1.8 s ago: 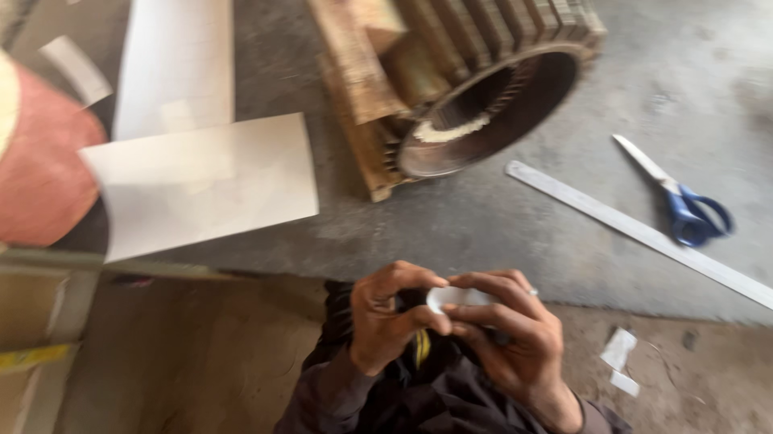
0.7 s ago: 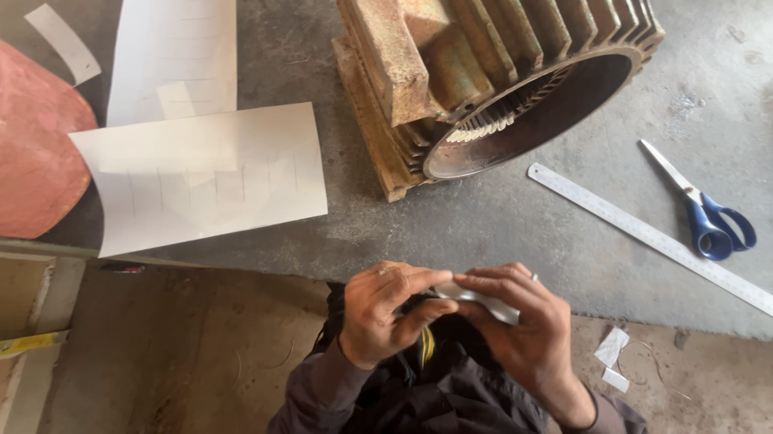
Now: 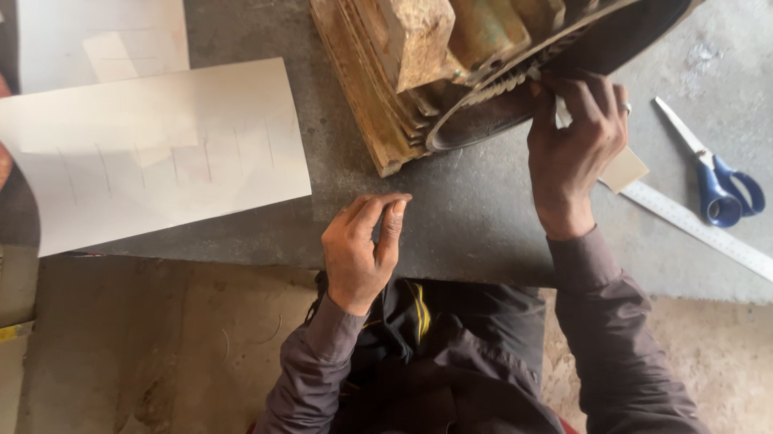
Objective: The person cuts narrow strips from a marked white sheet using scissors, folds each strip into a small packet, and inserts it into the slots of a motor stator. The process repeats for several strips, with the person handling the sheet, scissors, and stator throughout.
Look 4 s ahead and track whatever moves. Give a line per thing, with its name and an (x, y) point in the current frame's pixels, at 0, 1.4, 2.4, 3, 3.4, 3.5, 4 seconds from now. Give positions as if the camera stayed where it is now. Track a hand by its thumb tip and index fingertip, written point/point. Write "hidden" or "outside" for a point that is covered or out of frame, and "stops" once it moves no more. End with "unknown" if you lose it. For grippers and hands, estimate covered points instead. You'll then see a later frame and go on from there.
folded white paper strip: (610, 159) (551, 103) (544, 101) (543, 91) hidden hidden hidden
right hand: (547, 87)/(548, 87) (542, 108)/(549, 84) (528, 91)/(546, 75) (526, 88)/(552, 93) (540, 95)/(544, 84) (545, 94)/(548, 86) (547, 82)/(543, 73)

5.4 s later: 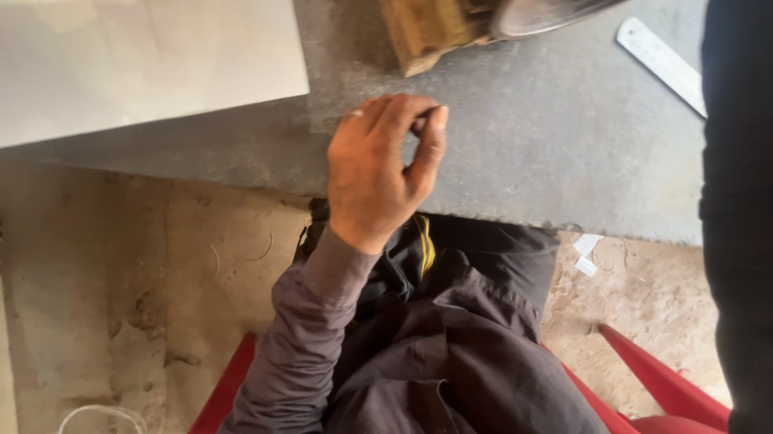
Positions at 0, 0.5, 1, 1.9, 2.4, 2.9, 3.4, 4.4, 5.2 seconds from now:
white sheet with pencil marks: (139, 54) (139, 54) (139, 54) (139, 54) (139, 54) (194, 92) outside (64, 204) (168, 208)
blue-handled scissors: outside outside outside outside outside outside outside (531, 284) (403, 295)
left hand: (442, 112)/(432, 113) (445, 115)/(431, 117) (444, 116)/(430, 115) (433, 133)/(422, 127) (331, 213)/(296, 187) (195, 178)/(203, 178) (241, 137)/(171, 50) (325, 240)/(356, 227) (316, 275)/(334, 237)

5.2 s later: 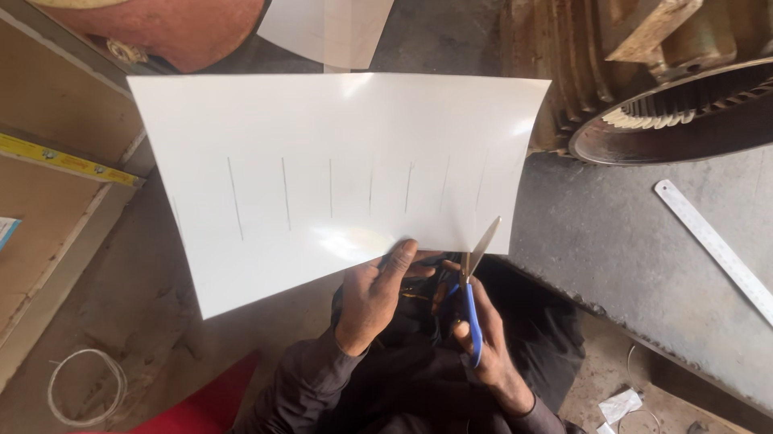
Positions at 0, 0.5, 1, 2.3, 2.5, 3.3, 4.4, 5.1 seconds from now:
white sheet with pencil marks: (344, 175) (350, 165) (346, 158) (342, 155) (342, 151) (341, 150) (362, 171) (355, 176)
blue-handled scissors: (466, 280) (468, 274) (468, 272) (467, 271) (467, 271) (469, 269) (484, 257) (480, 253)
left hand: (409, 249)/(420, 243) (410, 246)/(422, 242) (411, 241)/(425, 240) (411, 238)/(427, 239) (410, 238)/(425, 236) (410, 235)/(428, 237) (420, 255)/(436, 254) (414, 255)/(434, 254)
right hand: (456, 327)/(449, 265) (459, 321)/(453, 263) (459, 318)/(453, 263) (454, 316)/(454, 264) (451, 314)/(453, 266) (448, 308)/(456, 267) (462, 298)/(464, 258) (457, 293)/(459, 261)

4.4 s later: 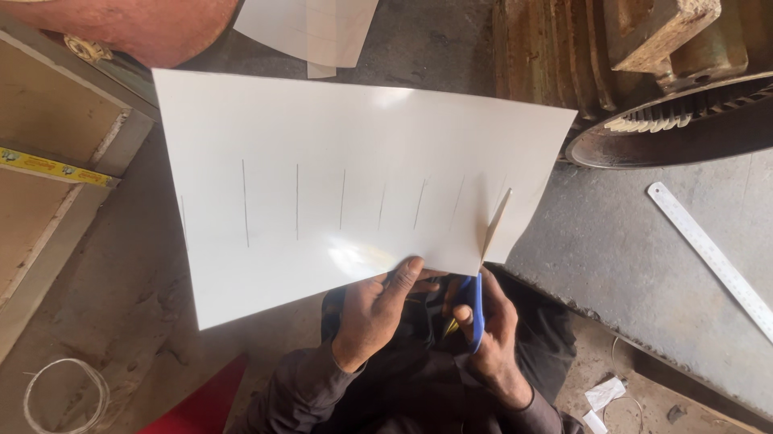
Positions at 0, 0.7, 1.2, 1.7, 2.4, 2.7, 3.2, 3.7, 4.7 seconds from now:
white sheet with pencil marks: (353, 184) (347, 191) (347, 193) (350, 203) (342, 220) (340, 217) (340, 215) (340, 226) (335, 48)
blue-handled scissors: (479, 268) (475, 262) (475, 263) (485, 257) (483, 257) (482, 257) (484, 252) (489, 246) (758, 291)
left hand: (414, 266)/(429, 263) (407, 267)/(427, 263) (407, 268)/(426, 264) (409, 277)/(428, 276) (407, 276)/(428, 275) (406, 277)/(427, 276) (402, 279)/(423, 279) (403, 282)/(424, 286) (421, 170)/(434, 140)
right hand: (458, 310)/(458, 265) (452, 304)/(453, 267) (446, 304)/(453, 270) (453, 295)/(458, 277) (455, 290)/(454, 279) (453, 289)/(452, 286) (459, 285)/(467, 272) (464, 280)/(469, 266) (730, 303)/(740, 282)

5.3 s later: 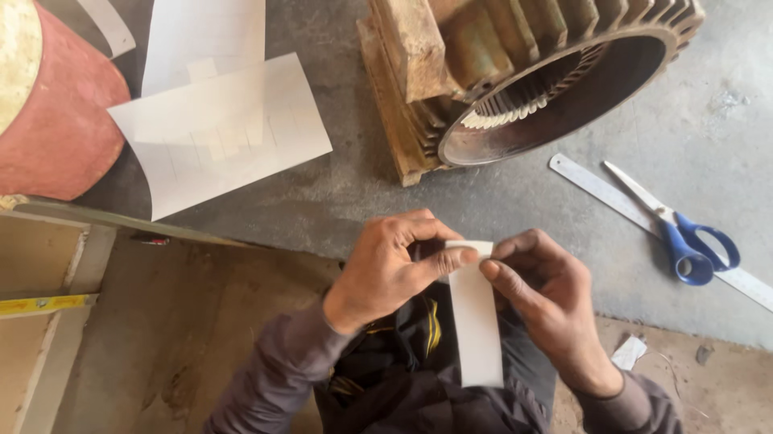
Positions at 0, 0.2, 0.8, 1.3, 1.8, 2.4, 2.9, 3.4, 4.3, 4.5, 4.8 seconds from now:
narrow white paper strip: (476, 313) (468, 286) (489, 287) (489, 284) (489, 286) (487, 282) (486, 282) (481, 291) (522, 278) (495, 306) (499, 299)
left hand: (468, 262)/(470, 254) (474, 248)/(481, 240) (485, 258)/(486, 239) (485, 263)/(490, 239) (485, 262)/(487, 242) (484, 256)/(479, 247) (485, 260)/(479, 254) (476, 261)/(478, 263) (460, 260)/(470, 232) (498, 269)/(502, 256) (489, 263)/(491, 255)
right hand: (486, 269)/(494, 253) (494, 256)/(497, 246) (502, 264)/(506, 246) (507, 258)/(513, 246) (508, 258)/(511, 248) (502, 269)/(504, 244) (498, 264)/(497, 257) (506, 265)/(499, 261) (566, 265)/(564, 247) (517, 268)/(522, 256) (508, 273)/(508, 257)

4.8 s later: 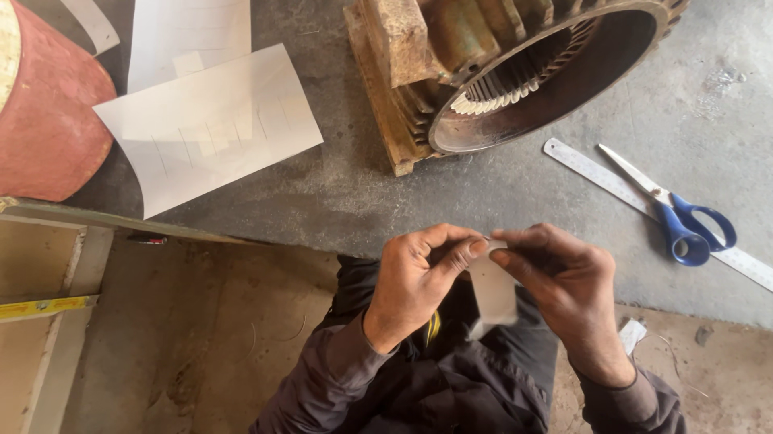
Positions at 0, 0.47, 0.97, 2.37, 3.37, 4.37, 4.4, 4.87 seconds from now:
narrow white paper strip: (494, 286) (477, 257) (487, 264) (487, 264) (489, 273) (488, 265) (489, 264) (487, 274)
left hand: (482, 250)/(484, 241) (472, 236)/(470, 228) (485, 249)/(484, 236) (486, 254)/(483, 242) (485, 251)/(484, 245) (484, 254)/(479, 250) (485, 255)/(479, 250) (478, 262)/(484, 258)
right hand: (502, 259)/(502, 244) (510, 256)/(521, 207) (513, 260)/(517, 230) (507, 252)/(510, 236) (503, 251)/(506, 241) (507, 251)/(506, 245) (508, 250)/(507, 246) (521, 258)/(507, 252)

